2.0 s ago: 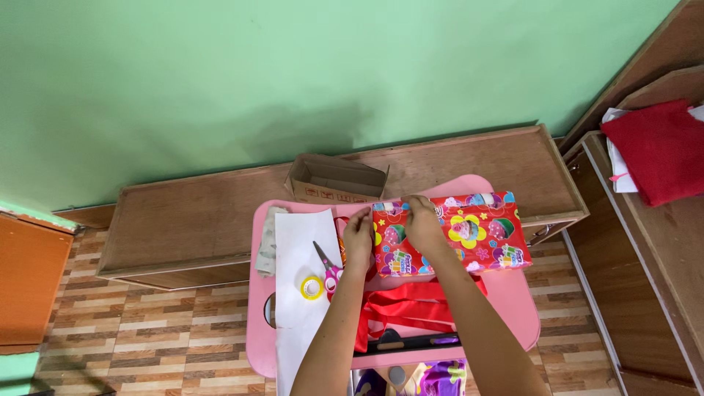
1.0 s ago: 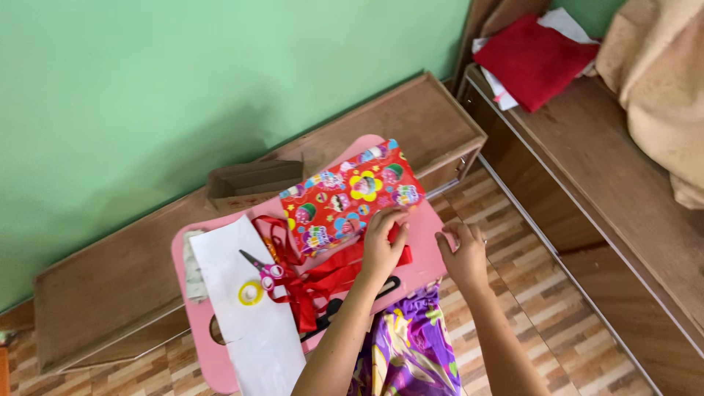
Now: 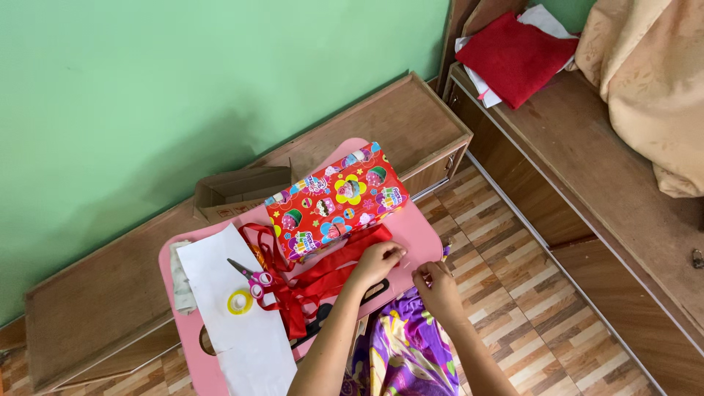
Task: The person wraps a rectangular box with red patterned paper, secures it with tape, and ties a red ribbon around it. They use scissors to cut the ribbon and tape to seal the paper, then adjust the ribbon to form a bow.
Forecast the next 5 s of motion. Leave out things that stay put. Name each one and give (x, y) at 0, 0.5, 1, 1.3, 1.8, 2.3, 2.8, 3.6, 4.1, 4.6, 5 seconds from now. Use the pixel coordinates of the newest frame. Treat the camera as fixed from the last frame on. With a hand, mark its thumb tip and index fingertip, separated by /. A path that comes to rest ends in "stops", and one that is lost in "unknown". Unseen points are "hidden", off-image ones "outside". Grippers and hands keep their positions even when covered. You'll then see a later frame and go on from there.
piece of clear tape: (411, 267) (402, 251) (375, 223) (358, 214) (316, 208) (291, 187) (292, 190) (291, 197) (294, 197) (294, 197) hidden
left hand: (404, 252)/(403, 252) (398, 247)/(397, 245) (373, 230)/(370, 225) (344, 220)/(343, 215) (308, 215)/(307, 210) (290, 192)/(286, 189) (285, 194)/(284, 193) (282, 199)/(277, 200) (285, 201)/(280, 203) stops
right hand: (414, 274)/(419, 272) (406, 259)/(414, 248) (380, 229)/(386, 220) (367, 219)/(370, 215) (321, 207)/(324, 200) (302, 183)/(307, 178) (300, 189)/(305, 185) (299, 197)/(305, 194) (302, 197)/(307, 195) stops

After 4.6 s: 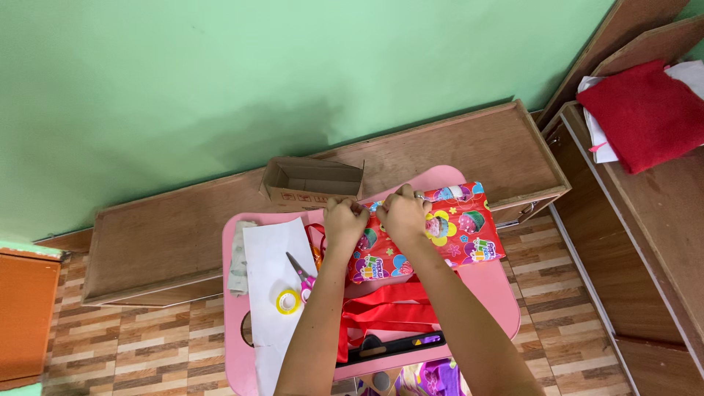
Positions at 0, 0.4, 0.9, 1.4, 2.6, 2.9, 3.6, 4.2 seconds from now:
piece of clear tape: hidden hidden hidden hidden hidden hidden (473, 337) (476, 314)
left hand: (365, 211)/(359, 209) (366, 211)/(354, 209) (361, 211)/(353, 209) (362, 207)/(353, 210) (455, 286)/(453, 279) (475, 309)/(478, 300) (472, 304)/(471, 298) (469, 307)/(463, 299)
right hand: (381, 209)/(387, 209) (377, 212)/(392, 207) (385, 204)/(398, 197) (389, 210)/(397, 201) (510, 306)/(527, 307) (477, 341)/(482, 347) (472, 342)/(475, 341) (482, 326)/(487, 318)

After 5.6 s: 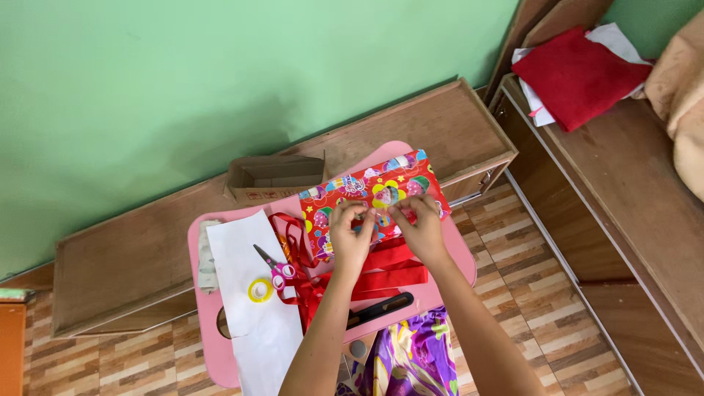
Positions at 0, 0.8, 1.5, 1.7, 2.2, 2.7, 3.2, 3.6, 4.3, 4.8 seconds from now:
piece of clear tape: (382, 210) (356, 176) (352, 182) (352, 182) (351, 183) hidden hidden hidden hidden hidden
left hand: (374, 211)/(367, 211) (347, 179)/(341, 180) (344, 185)/(339, 186) (344, 186)/(339, 186) (344, 186)/(339, 186) (343, 186)/(335, 182) (342, 186)/(333, 179) (333, 187)/(333, 182) (398, 209)/(391, 202) (438, 254)/(434, 247)
right hand: (391, 210)/(398, 207) (362, 176)/(369, 173) (358, 181)/(364, 179) (358, 181)/(364, 179) (356, 179)/(364, 180) (353, 179)/(368, 168) (363, 174)/(373, 162) (382, 172)/(380, 160) (452, 218)/(460, 212) (434, 292)/(439, 297)

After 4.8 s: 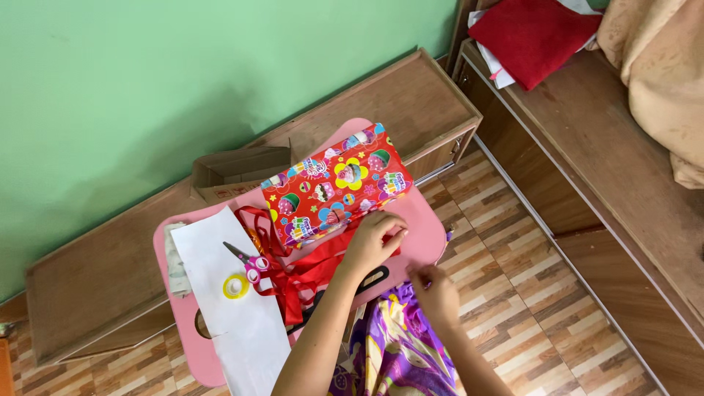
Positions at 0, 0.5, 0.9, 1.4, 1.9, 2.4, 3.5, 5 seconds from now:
piece of clear tape: hidden (403, 281) (401, 258) (386, 208) (368, 207) (354, 179) (351, 146) (353, 147)
left hand: (406, 233)/(402, 227) (406, 259)/(403, 255) (395, 256)/(394, 250) (376, 217)/(374, 214) (364, 208)/(363, 202) (345, 184)/(344, 179) (345, 152)/(332, 137) (348, 154)/(334, 144)
right hand: (410, 271)/(416, 275) (401, 282)/(406, 281) (402, 265)/(404, 262) (400, 216)/(395, 209) (375, 208)/(377, 206) (366, 178)/(366, 178) (362, 145)/(366, 137) (357, 150)/(372, 137)

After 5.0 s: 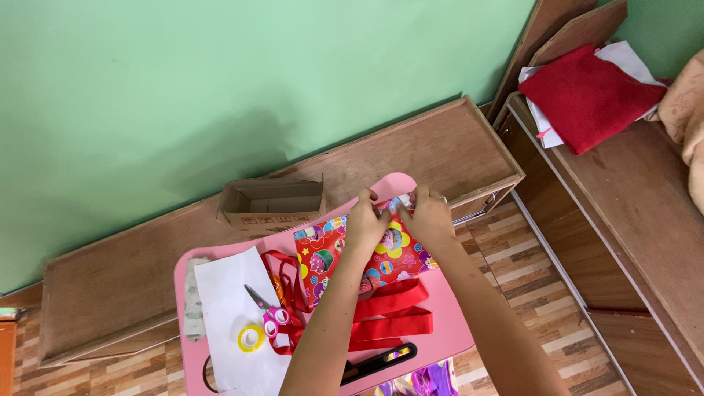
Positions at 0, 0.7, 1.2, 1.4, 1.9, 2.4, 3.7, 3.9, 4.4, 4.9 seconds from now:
wide red ribbon: (386, 314) (386, 314) (386, 314) (386, 314) (386, 314) (386, 314) (386, 314) (365, 321) (368, 326) (398, 273)
left hand: (388, 211)/(374, 198) (380, 212)/(371, 201) (381, 211)/(370, 205) (379, 213)/(370, 206) (381, 233)/(377, 209) (364, 243)/(351, 217) (316, 269)/(289, 255) (316, 272)/(290, 254) (365, 303)/(366, 303) (310, 307)/(312, 310)
right hand: (398, 208)/(416, 197) (409, 202)/(435, 195) (401, 206)/(435, 198) (410, 205)/(434, 197) (384, 232)/(385, 206) (405, 232)/(421, 202) (397, 315)/(406, 288) (397, 312)/(401, 298) (374, 300)/(378, 292) (496, 236)/(495, 239)

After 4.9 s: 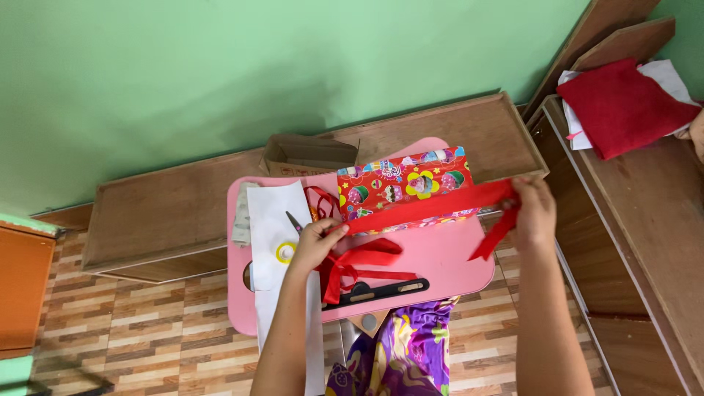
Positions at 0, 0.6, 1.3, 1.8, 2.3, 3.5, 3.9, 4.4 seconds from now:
wide red ribbon: (424, 209) (406, 237) (407, 227) (416, 239) stops
left hand: (344, 228)/(344, 233) (353, 231)/(358, 228) (348, 233)/(353, 229) (335, 241)/(337, 244) (342, 255)/(340, 247) (346, 242)/(341, 225) (349, 235)/(342, 208) (340, 230)/(340, 201)
right hand: (517, 181)/(515, 183) (445, 231)/(457, 212) (462, 223)/(458, 226) (497, 226)/(503, 229) (487, 233)/(497, 233) (472, 223)/(479, 200) (465, 222)/(469, 199) (465, 216)/(470, 211)

